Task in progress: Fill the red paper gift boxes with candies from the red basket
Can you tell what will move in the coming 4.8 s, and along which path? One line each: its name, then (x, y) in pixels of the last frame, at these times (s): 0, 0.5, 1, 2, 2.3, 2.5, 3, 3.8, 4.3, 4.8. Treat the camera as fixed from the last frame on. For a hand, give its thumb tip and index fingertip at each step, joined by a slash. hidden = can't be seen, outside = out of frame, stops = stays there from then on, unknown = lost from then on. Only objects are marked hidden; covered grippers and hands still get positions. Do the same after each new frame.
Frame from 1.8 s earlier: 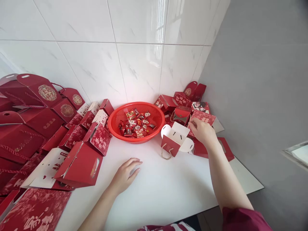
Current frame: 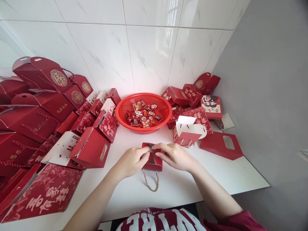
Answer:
small red gift box with rope handle: (152, 158) (152, 155) (151, 154) (148, 150) (149, 147) (147, 146) (143, 146) (143, 146) (143, 146) (149, 150)
left hand: (148, 152)/(153, 156) (142, 150)/(133, 157) (142, 151)/(136, 158) (150, 164)/(140, 135) (150, 162)/(143, 133) (149, 158)/(143, 134) (144, 161)/(137, 133) (144, 161)/(138, 134) (145, 160)/(139, 135) (127, 141)/(133, 133)
right hand: (159, 155)/(152, 150) (160, 146)/(166, 152) (161, 148)/(166, 158) (149, 166)/(154, 132) (150, 161)/(155, 131) (150, 157)/(154, 132) (144, 90)/(140, 89) (146, 116)/(147, 115) (145, 112)/(147, 114) (156, 113)/(158, 118)

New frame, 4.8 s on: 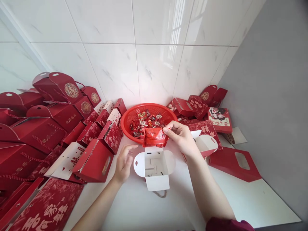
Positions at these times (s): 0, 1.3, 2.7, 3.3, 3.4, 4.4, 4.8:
large red snack packet: (155, 137) (153, 130) (152, 129) (148, 129) (149, 129) (146, 133) (160, 141)
left hand: (134, 156)/(139, 145) (146, 138)/(147, 143) (146, 135)/(148, 136) (145, 135)/(146, 136) (146, 136)/(147, 136) (143, 139)/(143, 138) (142, 141)/(147, 139)
right hand: (164, 128)/(167, 133) (153, 136)/(153, 146) (149, 141)/(148, 147) (150, 141)/(149, 147) (150, 142)/(150, 148) (157, 133)/(150, 131) (161, 137)/(159, 128)

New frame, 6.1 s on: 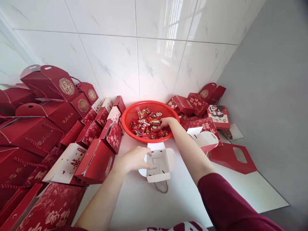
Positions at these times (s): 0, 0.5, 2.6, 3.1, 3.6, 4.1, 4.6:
dark red candy with white label: hidden (155, 120) (162, 172) stops
left hand: (153, 169)/(151, 157) (150, 165)/(151, 156) (150, 129)/(146, 131) (152, 114)/(152, 123) (152, 128)/(146, 125) (151, 121)/(149, 120) unknown

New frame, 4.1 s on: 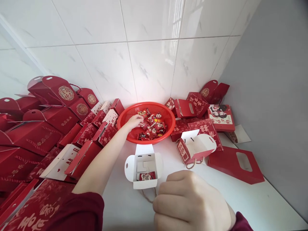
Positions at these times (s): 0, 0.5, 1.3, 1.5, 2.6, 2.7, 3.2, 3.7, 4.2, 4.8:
small red gift box with rope handle: (145, 169) (145, 169) (145, 169) (145, 169) (146, 186) (148, 184) (144, 169) (144, 162) (141, 162) (141, 163)
right hand: (148, 227)/(169, 224) (139, 225)/(168, 211) (170, 171)/(179, 179) (177, 165)/(184, 174) (149, 207)/(139, 162) (149, 204)/(141, 162) (143, 177)/(138, 158) (140, 132)/(140, 132) (131, 126)/(132, 123) (133, 137)/(130, 131)

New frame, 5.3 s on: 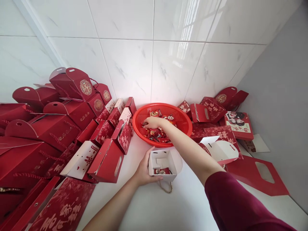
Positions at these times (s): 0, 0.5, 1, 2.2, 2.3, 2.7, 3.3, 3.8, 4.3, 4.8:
small red gift box with rope handle: (162, 164) (172, 175) (170, 171) (166, 163) (166, 163) (167, 158) (167, 158) (167, 161) (172, 162) (171, 158)
small orange-red candy: hidden hidden hidden hidden hidden hidden hidden (149, 130) (173, 136) (173, 132)
left hand: (163, 180)/(154, 146) (167, 192)/(162, 153) (164, 188)/(157, 148) (163, 186)/(159, 150) (163, 186)/(159, 150) (165, 178)/(162, 148) stops
right hand: (144, 128)/(145, 127) (178, 139)/(185, 146) (173, 132)/(173, 135) (158, 137)/(157, 137) (158, 136)/(156, 135) (157, 130)/(154, 132) (151, 135)/(144, 133) (153, 132)/(152, 130) (177, 140)/(176, 137) (179, 131)/(168, 128)

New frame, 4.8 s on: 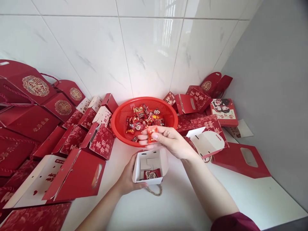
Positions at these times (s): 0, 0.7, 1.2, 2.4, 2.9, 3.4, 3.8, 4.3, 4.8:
small orange-red candy: (152, 133) (154, 137) (147, 165) stops
right hand: (153, 134)/(142, 131) (154, 133)/(143, 137) (152, 145)/(146, 141) (134, 127)/(135, 125) (137, 127)/(138, 126) unknown

